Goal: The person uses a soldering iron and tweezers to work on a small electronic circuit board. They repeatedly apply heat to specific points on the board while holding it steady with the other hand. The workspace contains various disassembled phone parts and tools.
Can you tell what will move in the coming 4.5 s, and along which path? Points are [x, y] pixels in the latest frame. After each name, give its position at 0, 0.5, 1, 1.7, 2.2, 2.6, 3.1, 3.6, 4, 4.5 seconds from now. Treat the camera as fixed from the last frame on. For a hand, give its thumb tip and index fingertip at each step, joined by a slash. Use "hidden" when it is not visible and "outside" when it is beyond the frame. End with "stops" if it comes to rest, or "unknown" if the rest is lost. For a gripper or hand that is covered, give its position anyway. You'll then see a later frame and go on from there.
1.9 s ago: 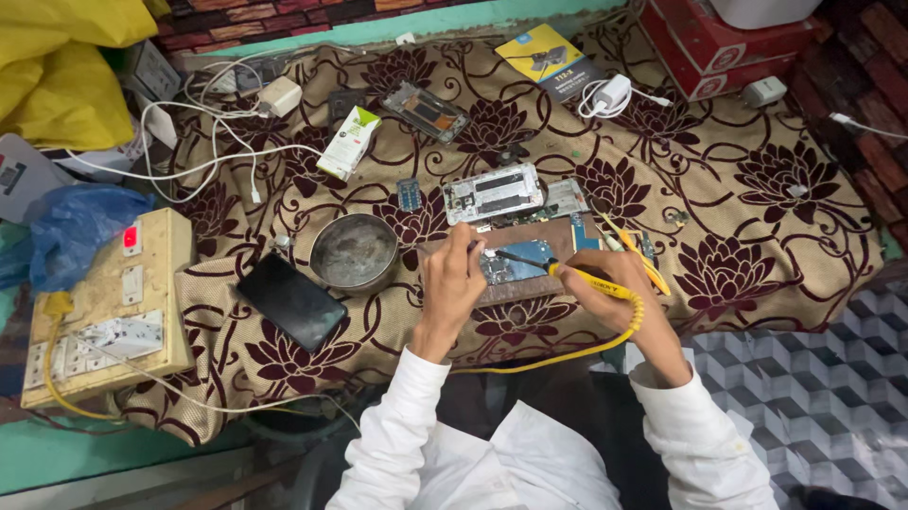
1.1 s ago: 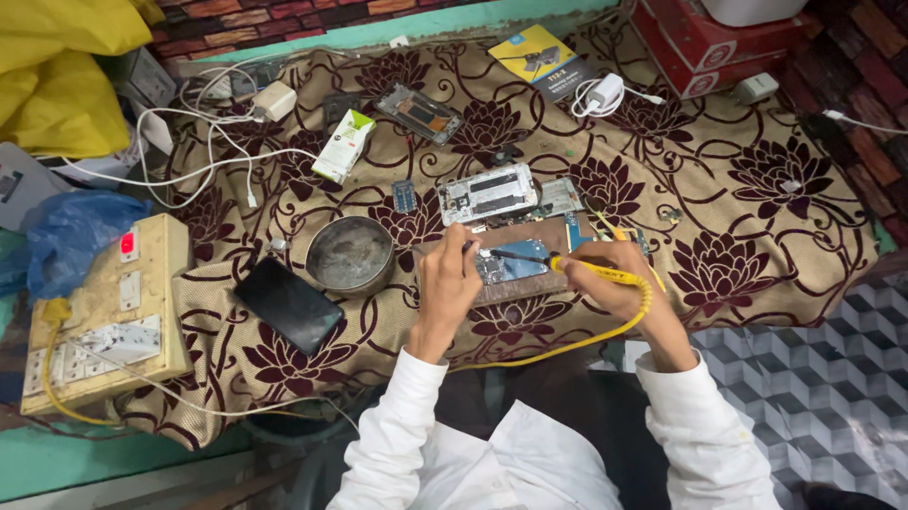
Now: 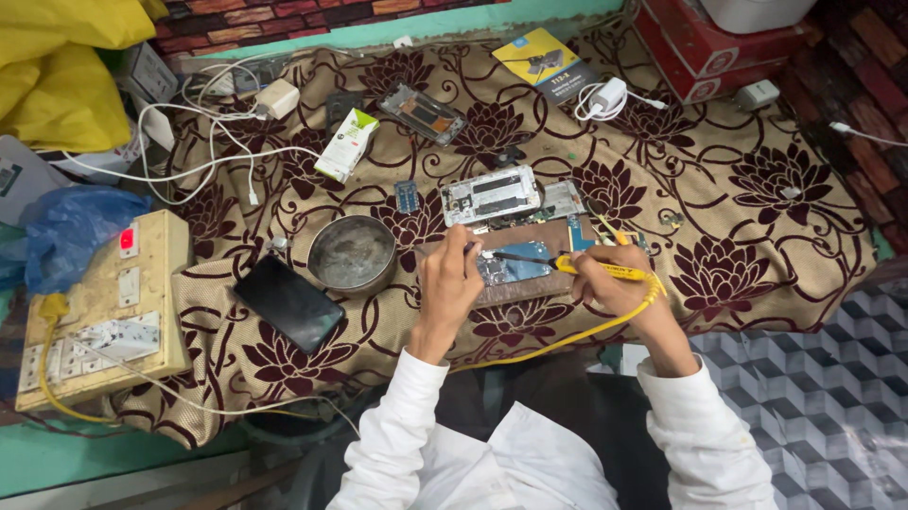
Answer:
right hand: [577, 256]/[571, 278] [561, 274]/[569, 279] [573, 259]/[570, 281] [565, 267]/[570, 278] [564, 270]/[574, 287] [567, 266]/[574, 289] [573, 261]/[572, 281] [558, 275]/[562, 275] [568, 262]/[572, 284] [581, 260]/[575, 273]

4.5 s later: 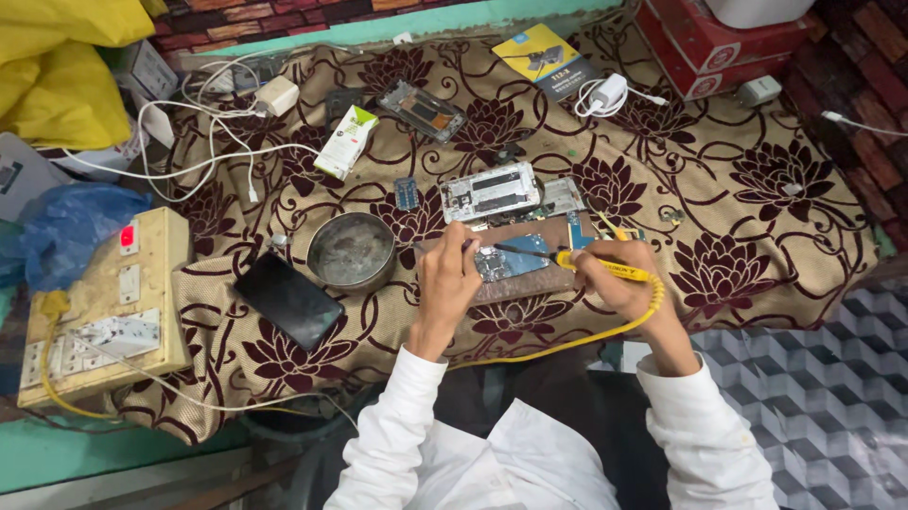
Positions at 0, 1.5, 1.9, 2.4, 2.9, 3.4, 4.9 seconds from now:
yellow soldering iron: [580, 262] [573, 263] [573, 270] [574, 267] [575, 269] [568, 280] [579, 267]
right hand: [580, 258]/[574, 272] [566, 256]/[569, 277] [567, 262]/[571, 284] [569, 259]/[573, 285] [565, 269]/[565, 255] [559, 287]/[561, 272] [571, 269]/[576, 275]

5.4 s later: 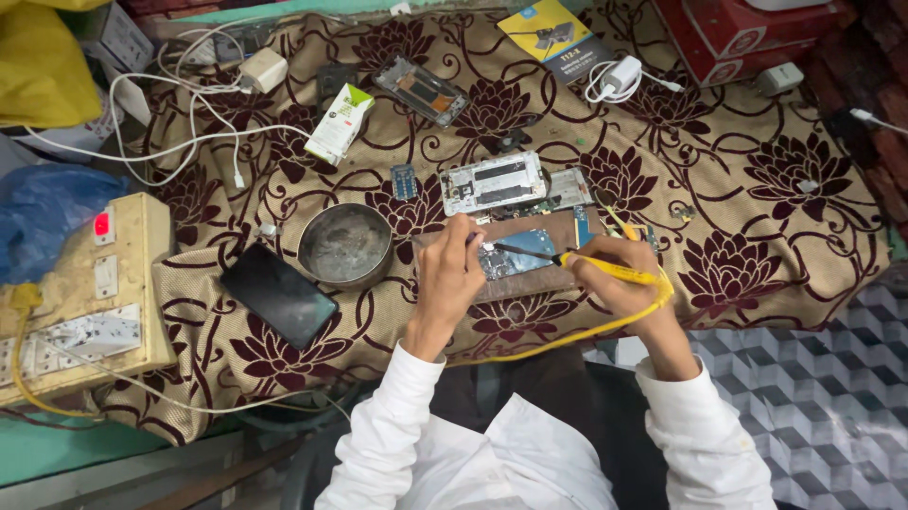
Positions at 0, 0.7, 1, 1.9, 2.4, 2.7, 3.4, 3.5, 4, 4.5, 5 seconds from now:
right hand: [575, 265]/[579, 272] [566, 266]/[572, 275] [570, 262]/[571, 275] [560, 271]/[567, 276] [573, 257]/[570, 256] [578, 268]/[583, 268] [574, 264]/[572, 278] stops

